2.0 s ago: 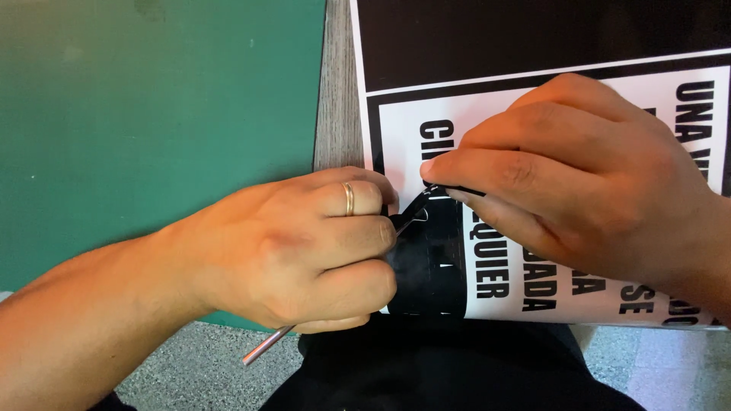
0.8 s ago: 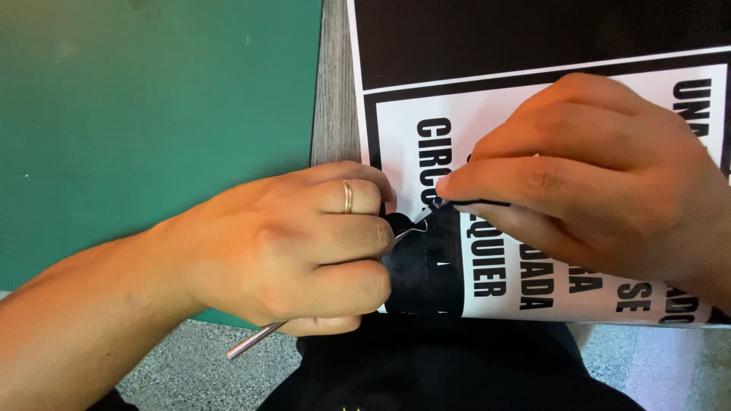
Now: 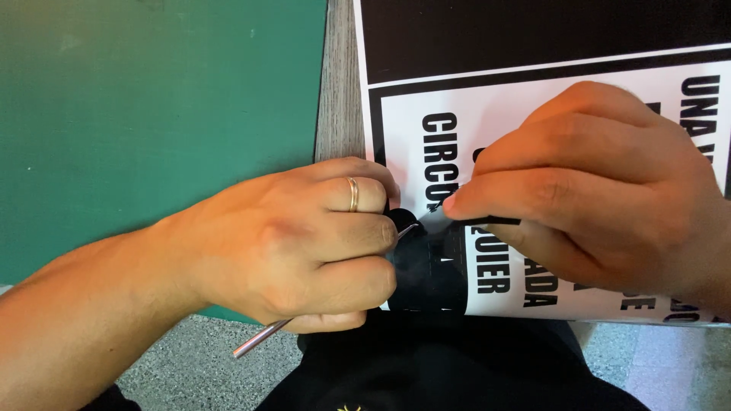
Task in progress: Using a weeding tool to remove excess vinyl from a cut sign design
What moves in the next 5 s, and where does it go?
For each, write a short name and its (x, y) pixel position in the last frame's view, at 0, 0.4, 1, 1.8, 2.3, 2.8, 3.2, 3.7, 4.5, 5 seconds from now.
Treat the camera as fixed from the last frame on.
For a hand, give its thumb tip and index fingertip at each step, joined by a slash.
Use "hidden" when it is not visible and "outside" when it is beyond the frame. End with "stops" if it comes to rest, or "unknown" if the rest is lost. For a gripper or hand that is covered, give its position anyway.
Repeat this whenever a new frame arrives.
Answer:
metal weeding pick: (276, 326) (277, 325) (276, 322) (296, 227) (293, 250) (312, 240) (306, 220) (318, 216) (328, 215) (318, 208)
black excess vinyl strip: (464, 220) (464, 209) (457, 209) (449, 229) (448, 218) (446, 208) (497, 171) (502, 170) (502, 158) (499, 166)
left hand: (381, 286)/(344, 279) (380, 288)/(338, 279) (389, 248)/(361, 269) (341, 196)/(371, 234) (341, 193)/(377, 234) (358, 192)/(392, 236) (352, 181)/(376, 221) (352, 198)/(395, 222) (387, 205)/(402, 223) (340, 188)/(382, 211)
right hand: (483, 190)/(457, 203) (495, 171)/(461, 193) (491, 187)/(476, 200) (472, 239)/(497, 241) (471, 257)/(479, 209) (464, 235)/(450, 211) (454, 235)/(468, 223) (487, 175)/(452, 204) (487, 176)/(444, 197) (486, 159)/(452, 198)

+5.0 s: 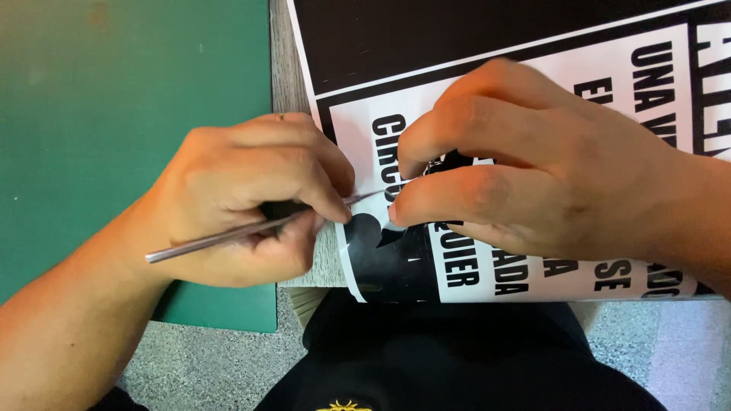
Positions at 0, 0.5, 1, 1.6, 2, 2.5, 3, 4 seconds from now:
metal weeding pick: (274, 224) (289, 233) (292, 234) (275, 249) (274, 235) (283, 242) (287, 241) (297, 240)
black excess vinyl strip: (450, 163) (448, 162) (454, 172) (428, 267) (435, 259) (441, 257) (437, 266) (442, 268)
left hand: (296, 202)/(338, 221) (336, 211)/(359, 229) (320, 207)/(355, 226) (298, 222)/(336, 243) (333, 218)/(340, 228) (330, 217)/(342, 236) (341, 235)/(351, 241) (344, 223)/(348, 244)
right hand: (441, 157)/(404, 201) (443, 169)/(398, 203) (439, 183)/(412, 211) (444, 337)/(426, 308) (450, 334)/(417, 313) (471, 319)/(424, 307) (451, 307)/(417, 310) (460, 297)/(438, 305)

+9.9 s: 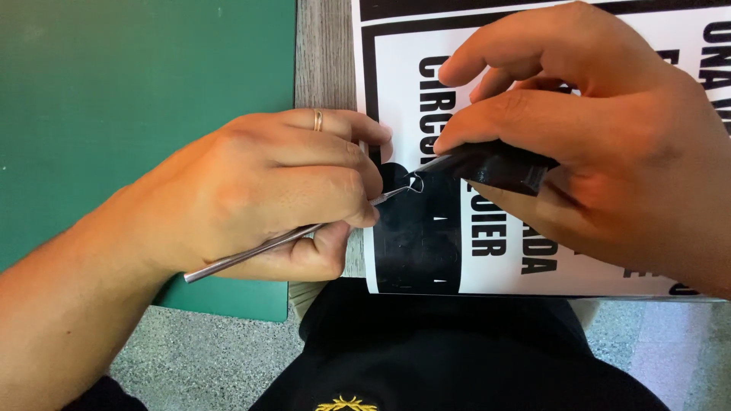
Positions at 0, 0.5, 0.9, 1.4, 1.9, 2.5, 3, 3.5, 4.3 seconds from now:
metal weeding pick: (297, 234) (300, 235) (312, 232) (320, 223) (323, 222) (332, 220) (256, 203) (302, 181) (297, 194)
black excess vinyl strip: hidden (503, 168) (497, 175) (479, 195) (485, 193) (450, 120) (524, 233) (465, 224) (443, 223)
left hand: (346, 194)/(351, 219) (352, 198)/(365, 220) (366, 195)/(379, 217) (392, 213)/(402, 215) (397, 212)/(406, 214) (401, 212)/(405, 213) (331, 208)/(332, 227) (359, 167)/(380, 193) (361, 182)/(371, 198)

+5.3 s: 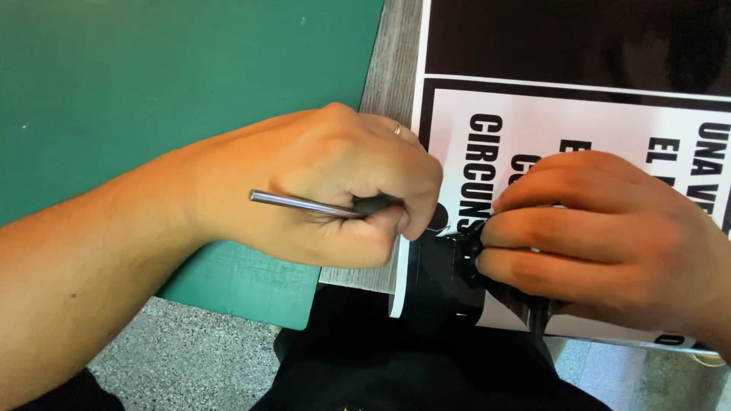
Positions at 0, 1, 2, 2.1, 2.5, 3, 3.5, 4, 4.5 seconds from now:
metal weeding pick: (345, 212) (324, 229) (309, 205) (317, 205) (330, 409) (382, 311) (357, 298) (332, 201) (359, 233)
black excess vinyl strip: (514, 299) (523, 298) (529, 255) (529, 236) (572, 280) (550, 259) (537, 257) (505, 321) (520, 355)
black and white vinyl sign sheet: (577, 123) (577, 123) (577, 123) (620, 90) outside (720, 190) (621, 182) stops
left hand: (380, 205)/(405, 232) (353, 225)/(371, 256) (342, 224)/(357, 252) (354, 222)/(368, 249) (454, 409)/(488, 356) (422, 319)/(441, 327) (392, 279)/(427, 301) (404, 222)/(425, 243) (431, 240)/(438, 252)
right hand: (501, 261)/(495, 256) (515, 224)/(462, 237) (498, 226)/(467, 231) (503, 218)/(472, 220) (508, 276)/(486, 260) (528, 242)/(495, 238) (522, 226)/(498, 225) (530, 283)/(475, 284) (535, 343)/(494, 295)

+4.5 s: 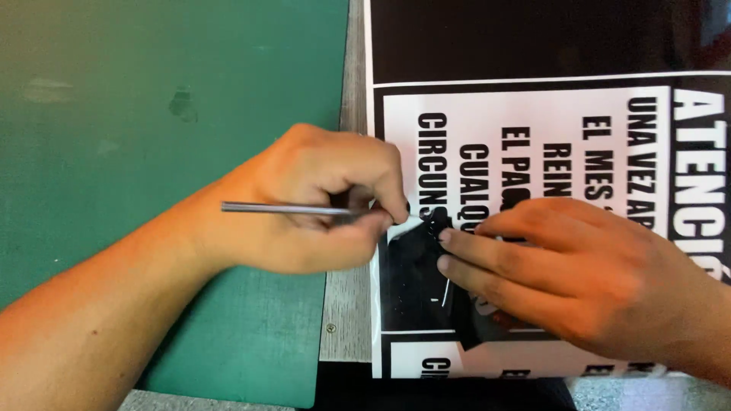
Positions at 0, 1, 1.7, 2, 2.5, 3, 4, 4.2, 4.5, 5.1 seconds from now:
metal weeding pick: (320, 211) (350, 230) (362, 253) (356, 250) (349, 240) (356, 241) (355, 241) (350, 240) (345, 240) (332, 229)
left hand: (383, 213)/(387, 221) (409, 212)/(417, 223) (400, 206)/(409, 233) (392, 203)/(405, 229) (392, 202)/(405, 224) (404, 210)/(413, 229) (389, 203)/(407, 226) (385, 204)/(405, 223) (379, 207)/(403, 226) (372, 219)/(398, 225)
right hand: (484, 295)/(448, 259) (497, 281)/(455, 258) (494, 282)/(457, 257) (493, 287)/(457, 259) (474, 346)/(455, 258) (495, 285)/(455, 260) (492, 307)/(458, 257) (499, 282)/(458, 257) (483, 335)/(456, 256) (497, 323)/(458, 277)

